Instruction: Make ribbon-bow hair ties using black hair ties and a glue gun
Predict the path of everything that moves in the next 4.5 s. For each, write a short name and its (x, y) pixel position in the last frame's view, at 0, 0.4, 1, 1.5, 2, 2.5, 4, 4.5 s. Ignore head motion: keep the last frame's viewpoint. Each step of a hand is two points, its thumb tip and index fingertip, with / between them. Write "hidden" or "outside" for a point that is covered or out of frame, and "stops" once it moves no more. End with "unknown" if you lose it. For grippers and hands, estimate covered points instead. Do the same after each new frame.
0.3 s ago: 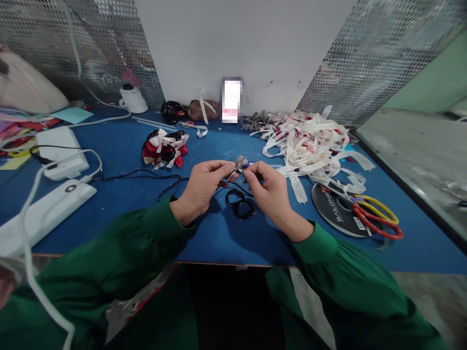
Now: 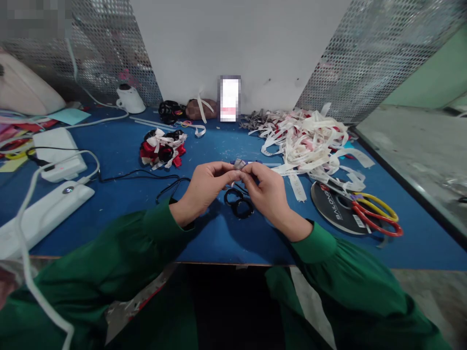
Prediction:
gray ribbon bow: (239, 168) (239, 171) (237, 166) (239, 168) (235, 167) (237, 166) (246, 178) (246, 180)
right hand: (243, 174)/(243, 181) (241, 176)/(248, 187) (234, 175)/(240, 184) (236, 183)/(242, 190) (235, 187)/(247, 197) (238, 170)/(244, 180) (240, 175)/(247, 179) (241, 176)/(248, 180)

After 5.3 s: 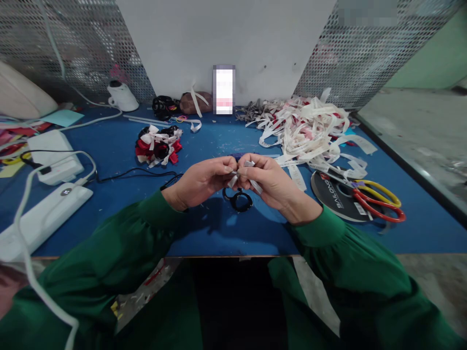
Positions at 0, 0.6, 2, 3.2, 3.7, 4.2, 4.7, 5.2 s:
gray ribbon bow: (241, 173) (234, 161) (232, 168) (236, 175) (238, 163) stops
left hand: (237, 169)/(231, 176) (236, 159)/(231, 160) (242, 167)/(234, 172) (246, 175)/(235, 178) (239, 159)/(236, 165) (237, 159)/(233, 161) (239, 163)/(235, 167) (240, 170)/(236, 171)
right hand: (236, 169)/(244, 173) (239, 160)/(243, 159) (236, 172)/(241, 175) (238, 173)/(248, 177) (243, 163)/(250, 170) (238, 162)/(241, 162) (236, 165)/(240, 170) (239, 165)/(242, 171)

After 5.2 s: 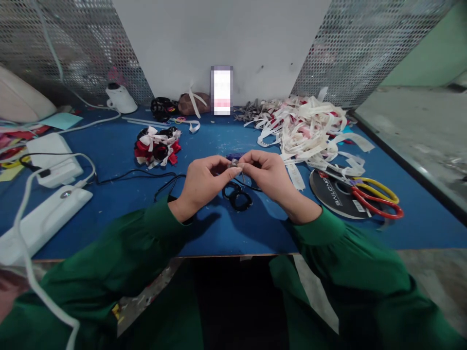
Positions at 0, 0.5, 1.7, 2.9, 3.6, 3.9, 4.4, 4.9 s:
gray ribbon bow: (237, 165) (235, 165) (234, 176) (230, 165) (236, 161) (240, 161) stops
left hand: (239, 170)/(235, 171) (233, 157)/(230, 162) (243, 171)/(236, 177) (236, 159)/(232, 166) (235, 160)/(233, 159) (230, 153)/(233, 159) (236, 165)/(234, 166) (229, 166)/(231, 167)

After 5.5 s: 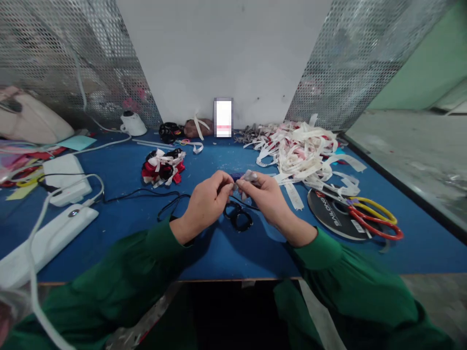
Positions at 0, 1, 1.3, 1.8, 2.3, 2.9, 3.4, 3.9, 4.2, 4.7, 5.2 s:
gray ribbon bow: (244, 182) (238, 187) (237, 190) (236, 184) (238, 186) (237, 190) (239, 196) (240, 202) (241, 202) (237, 191) (240, 199)
left hand: (231, 185)/(232, 189) (233, 183)/(232, 191) (231, 185)/(229, 194) (229, 171)/(235, 182) (238, 183)/(235, 190) (241, 187)/(240, 192) (242, 193)/(238, 200) (243, 201)/(236, 213) (246, 199)/(238, 212) (242, 189)/(238, 199) (248, 197)/(239, 209)
right hand: (237, 180)/(242, 189) (233, 188)/(239, 192) (233, 193)/(237, 194) (236, 183)/(239, 187) (240, 180)/(242, 183) (239, 184)/(240, 186) (243, 175)/(238, 181) (235, 187)/(240, 191) (235, 184)/(241, 191) (238, 182)/(247, 191) (240, 186)/(247, 194)

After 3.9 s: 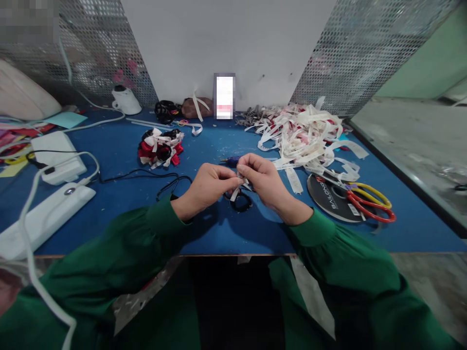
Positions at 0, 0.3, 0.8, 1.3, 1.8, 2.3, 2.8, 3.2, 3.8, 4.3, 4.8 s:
gray ribbon bow: (240, 183) (241, 183) (237, 171) (240, 180) (238, 178) (238, 179) (236, 174) (236, 166) (225, 164) (221, 156) (218, 167)
blue hot glue gun: (235, 161) (235, 161) (235, 161) (235, 161) (235, 161) (235, 161) (235, 161) (235, 161) (249, 165) (252, 155) (263, 137)
left hand: (242, 182)/(235, 194) (246, 180)/(238, 192) (242, 169)/(237, 180) (248, 178)/(238, 190) (245, 178)/(238, 189) (247, 176)/(242, 185) (241, 164)/(242, 177) (238, 164)/(235, 169) (220, 144)/(226, 160) (223, 156)/(221, 155) (213, 161)/(218, 158)
right hand: (235, 167)/(240, 172) (235, 164)/(241, 172) (239, 162)/(247, 172) (240, 166)/(247, 175) (239, 159)/(241, 170) (235, 164)/(241, 175) (239, 163)/(242, 169) (244, 158)/(243, 165) (245, 172)/(259, 175) (249, 164)/(255, 164) (259, 149)/(258, 146)

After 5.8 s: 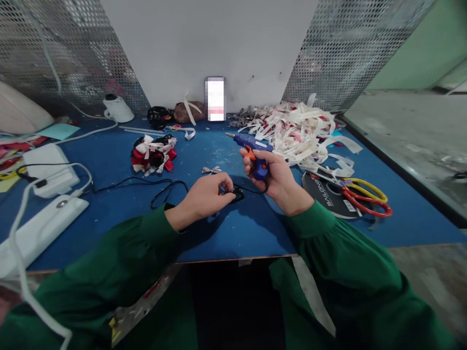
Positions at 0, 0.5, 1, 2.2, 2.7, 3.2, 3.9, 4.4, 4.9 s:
blue hot glue gun: (253, 147) (256, 147) (254, 145) (244, 153) (233, 162) stops
black hair tie: (233, 193) (229, 188) (224, 180) (207, 145) (206, 144) stops
left hand: (234, 195)/(231, 193) (235, 189)/(227, 187) (231, 179)/(229, 175) (213, 150)/(215, 145) (215, 153)/(214, 139) (214, 153)/(211, 137) stops
right hand: (252, 154)/(246, 152) (253, 152)/(248, 152) (239, 160)/(243, 158) (239, 168)/(237, 168) (232, 175)/(236, 177) (231, 175)/(238, 177) stops

